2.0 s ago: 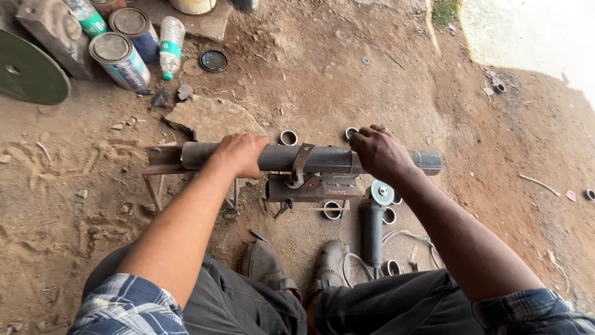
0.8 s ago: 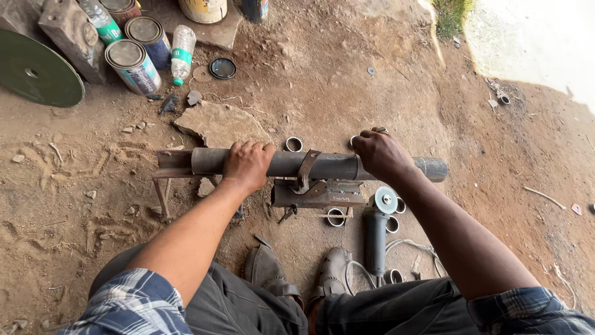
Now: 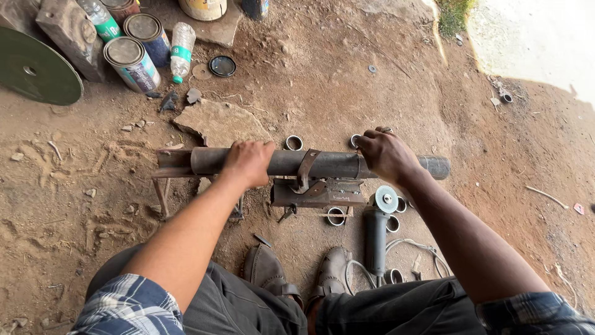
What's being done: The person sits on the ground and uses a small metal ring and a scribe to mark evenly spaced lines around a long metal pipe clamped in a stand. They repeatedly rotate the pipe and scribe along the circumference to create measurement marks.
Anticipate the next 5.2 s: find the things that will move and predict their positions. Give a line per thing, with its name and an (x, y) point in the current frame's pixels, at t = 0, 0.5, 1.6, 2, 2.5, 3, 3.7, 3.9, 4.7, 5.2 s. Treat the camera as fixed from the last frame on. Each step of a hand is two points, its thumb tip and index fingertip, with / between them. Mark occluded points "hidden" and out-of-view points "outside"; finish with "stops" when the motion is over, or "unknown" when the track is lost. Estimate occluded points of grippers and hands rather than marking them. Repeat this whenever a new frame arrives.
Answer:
long grey metal pipe: (320, 165) (322, 166) (320, 158) (345, 155) (320, 155) (319, 155) (322, 160) (325, 156) (324, 160) (321, 161)
small metal guide ring: (363, 167) (364, 170) (393, 157) (393, 157) hidden hidden hidden hidden hidden hidden
thin metal scribe: hidden hidden (441, 157) (452, 145) (415, 142) (415, 146) (422, 147) stops
left hand: (255, 169)/(264, 156) (254, 162)/(266, 152) (254, 166)/(264, 140) (344, 161)/(344, 120) (342, 175)/(346, 135) (338, 164)/(339, 146) (343, 171)/(344, 142) (354, 178)/(349, 144) (345, 164)/(347, 147) (343, 179)/(332, 156)
right hand: (357, 147)/(354, 146) (354, 147)/(354, 147) (447, 156)/(446, 153) (458, 145)/(457, 147) (427, 137)/(421, 134) (429, 143)/(425, 140) (439, 143)/(433, 140) stops

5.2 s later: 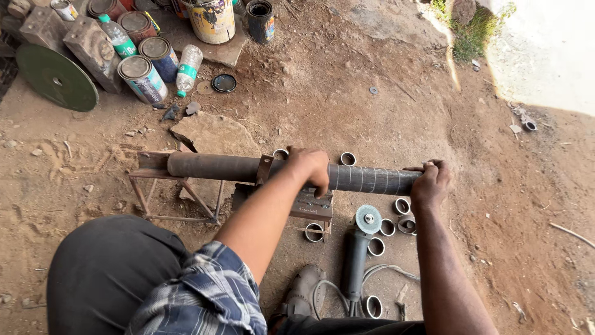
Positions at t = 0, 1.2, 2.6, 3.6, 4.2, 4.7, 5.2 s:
left hand: (320, 194)/(315, 171) (307, 181)/(315, 163) (311, 183)/(317, 161) (312, 182)/(317, 161) (320, 195)/(318, 166) (317, 182)/(319, 159) (318, 186)/(320, 158)

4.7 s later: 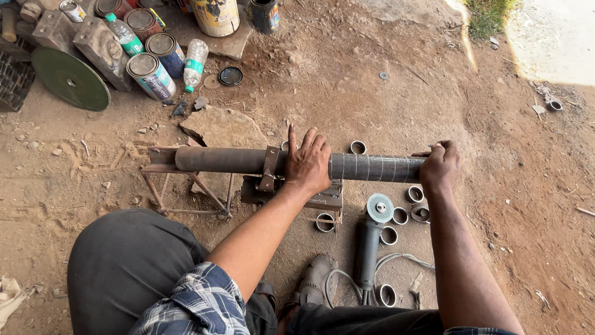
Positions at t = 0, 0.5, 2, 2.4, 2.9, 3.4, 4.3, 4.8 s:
thin metal scribe: (422, 154) (421, 154) (422, 154) (422, 154) (423, 155) (423, 157) (387, 136) (441, 154)
left hand: (320, 172)/(322, 149) (322, 176)/(323, 148) (320, 169)/(322, 151) (318, 168)/(321, 154) (318, 172)/(321, 152) (320, 176)/(322, 149) (283, 139)/(294, 117) (226, 167)/(245, 152)
right hand: (440, 147)/(438, 146) (438, 145)/(437, 145) (441, 144)/(436, 143) (438, 145)/(435, 145) (438, 147)/(436, 148) (439, 147)/(434, 147) (393, 136)/(394, 130) (452, 146)/(451, 147)

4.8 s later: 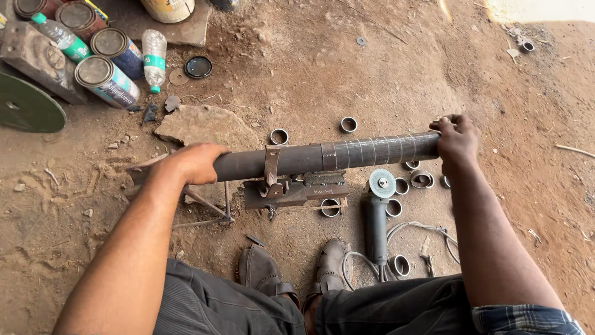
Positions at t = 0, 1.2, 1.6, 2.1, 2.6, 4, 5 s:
long grey metal pipe: (305, 158) (298, 160) (291, 160) (283, 165) (281, 166) (286, 165) (288, 165)
thin metal scribe: (434, 128) (427, 110) (370, 136) (309, 154) (308, 151) hidden hidden
left hand: (212, 177)/(229, 156) (216, 167)/(229, 148) (216, 168)/(230, 149) (223, 179)/(233, 154) (222, 178)/(234, 157) (231, 183)/(241, 152) (233, 184)/(242, 152)
right hand: (445, 119)/(444, 120) (432, 109)/(435, 109) (372, 136)/(372, 131) (312, 158)/(310, 152) (308, 151)/(307, 145) stops

